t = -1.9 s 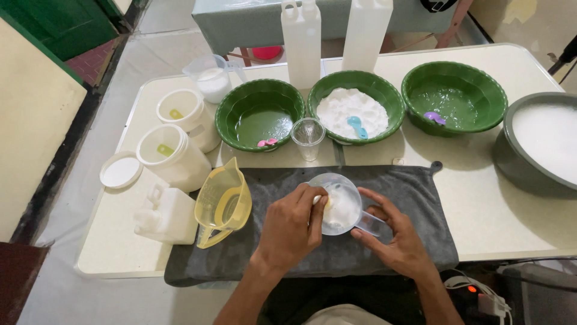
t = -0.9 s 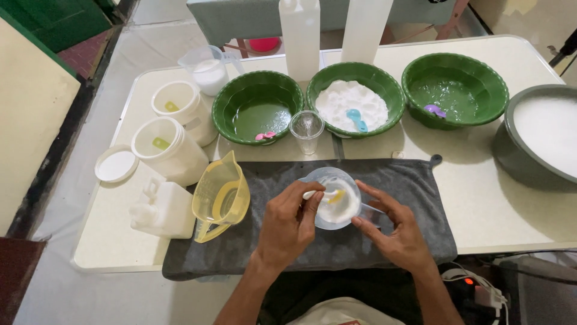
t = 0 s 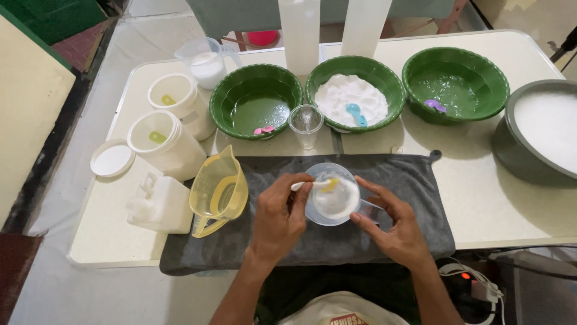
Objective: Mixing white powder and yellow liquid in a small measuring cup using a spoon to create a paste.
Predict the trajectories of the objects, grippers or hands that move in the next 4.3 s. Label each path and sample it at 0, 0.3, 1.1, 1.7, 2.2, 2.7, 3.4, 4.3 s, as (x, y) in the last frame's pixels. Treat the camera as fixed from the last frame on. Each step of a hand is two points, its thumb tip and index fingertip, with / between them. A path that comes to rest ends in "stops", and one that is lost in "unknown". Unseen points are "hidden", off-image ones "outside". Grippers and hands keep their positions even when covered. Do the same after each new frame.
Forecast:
small white-handled spatula with yellow head: (316, 184) (305, 184) (290, 197) (308, 206) (306, 201) (303, 196) (298, 194) (300, 203)
left hand: (310, 185)/(312, 181) (300, 184)/(306, 183) (280, 201)/(284, 197) (298, 205)/(302, 203) (294, 202)/(298, 197) (291, 199)/(297, 195) (284, 195)/(293, 194) (286, 199)/(294, 200)
right hand: (352, 216)/(356, 178) (355, 219)/(360, 179) (347, 225)/(349, 187) stops

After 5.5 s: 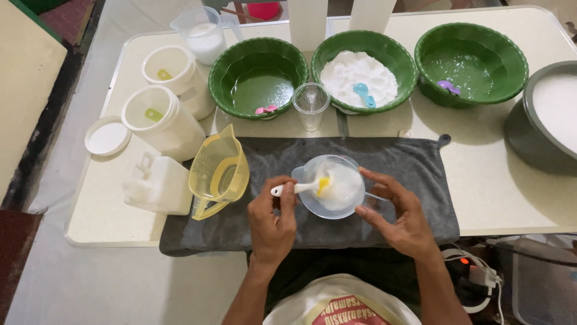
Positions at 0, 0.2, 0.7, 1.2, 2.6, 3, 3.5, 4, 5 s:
small white-handled spatula with yellow head: (302, 188) (303, 184) (317, 190) (312, 181) (318, 189) (319, 189) (325, 185) (338, 182) (316, 177)
small clear measuring cup with white paste: (331, 186) (334, 182) (340, 183) stops
left hand: (287, 184)/(296, 184) (292, 185)/(298, 183) (302, 186)/(311, 185) (299, 185)/(306, 181) (303, 188)/(312, 188) (309, 192)/(316, 190) (317, 197)/(329, 192) (321, 198)/(340, 198) (319, 191)/(320, 188)
right hand: (356, 210)/(359, 166) (359, 208)/(365, 173) (362, 210)/(369, 168) (364, 208)/(371, 164) (363, 205)/(372, 162) (362, 206)/(371, 163) (366, 201)/(367, 160) (371, 198)/(365, 157) (372, 199)/(359, 159)

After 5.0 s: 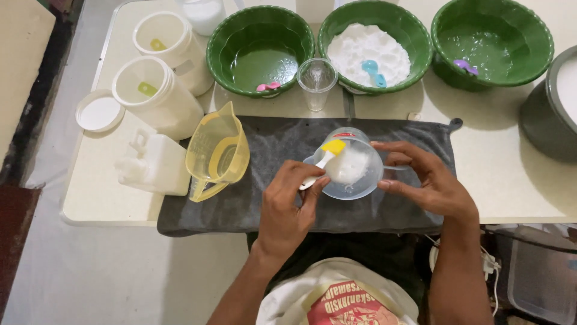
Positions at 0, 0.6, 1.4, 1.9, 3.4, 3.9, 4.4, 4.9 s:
small white-handled spatula with yellow head: (323, 162) (354, 164) (335, 152) (353, 169) (341, 153) (321, 150) (339, 158) (347, 171)
left hand: (325, 177)/(327, 174) (349, 179)/(361, 168) (319, 169)/(339, 161) (340, 183)/(355, 182) (327, 164)/(344, 165) (317, 163)/(324, 152) (326, 173)/(341, 170) (326, 187)/(343, 188)

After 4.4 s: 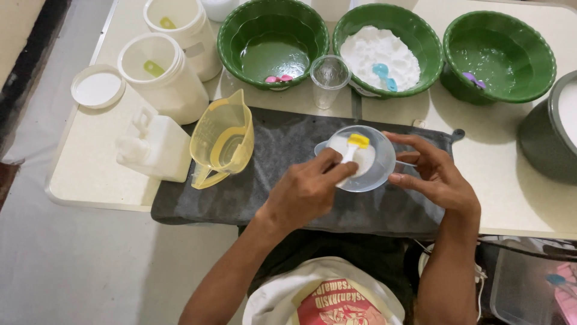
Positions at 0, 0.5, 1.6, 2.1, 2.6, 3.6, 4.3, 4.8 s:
small white-handled spatula with yellow head: (350, 155) (357, 169) (346, 172) (338, 162) (326, 152) stops
small clear measuring cup with white paste: (361, 159) (360, 160) (356, 168) (354, 159) (345, 160) stops
left hand: (335, 170)/(352, 168) (334, 184)/(352, 185) (345, 182)/(352, 174) (335, 171)/(342, 162) (323, 163)/(322, 156) (319, 155)/(320, 151) (313, 152)/(321, 157) (312, 154)/(318, 154)
right hand: (391, 180)/(384, 138) (390, 182)/(381, 139) (382, 199)/(383, 150) (376, 190)/(387, 143) (371, 196)/(378, 163) (371, 198)/(379, 172) (369, 195)/(376, 169) (369, 193)/(376, 167)

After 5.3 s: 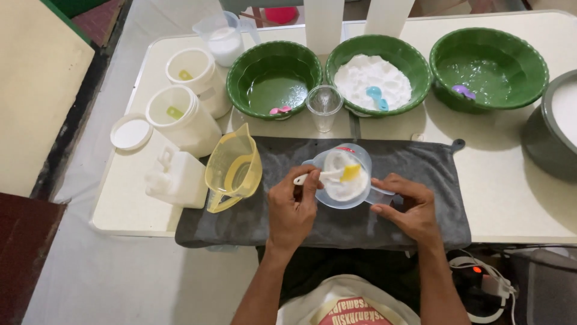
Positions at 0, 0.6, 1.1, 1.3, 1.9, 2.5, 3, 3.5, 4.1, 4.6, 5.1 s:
small white-handled spatula with yellow head: (327, 175) (314, 172) (314, 177) (315, 171) (318, 184) (310, 174) (308, 175) (312, 179) (319, 184) stops
left hand: (313, 171)/(320, 173) (303, 171)/(309, 172) (304, 174)/(309, 176) (301, 173)/(309, 174) (307, 179)/(312, 183) (297, 175)/(305, 177) (295, 175)/(303, 176) (300, 178)/(305, 179) (305, 180)/(313, 184) stops

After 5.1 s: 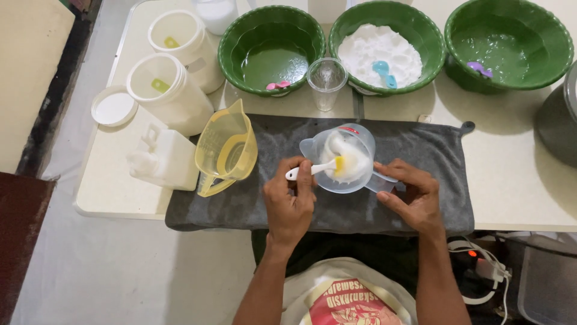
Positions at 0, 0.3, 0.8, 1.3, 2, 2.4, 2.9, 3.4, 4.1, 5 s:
small white-handled spatula with yellow head: (316, 169) (317, 166) (317, 166) (317, 169) (313, 165) (322, 166) (317, 170) (322, 164) (320, 159) (321, 153)

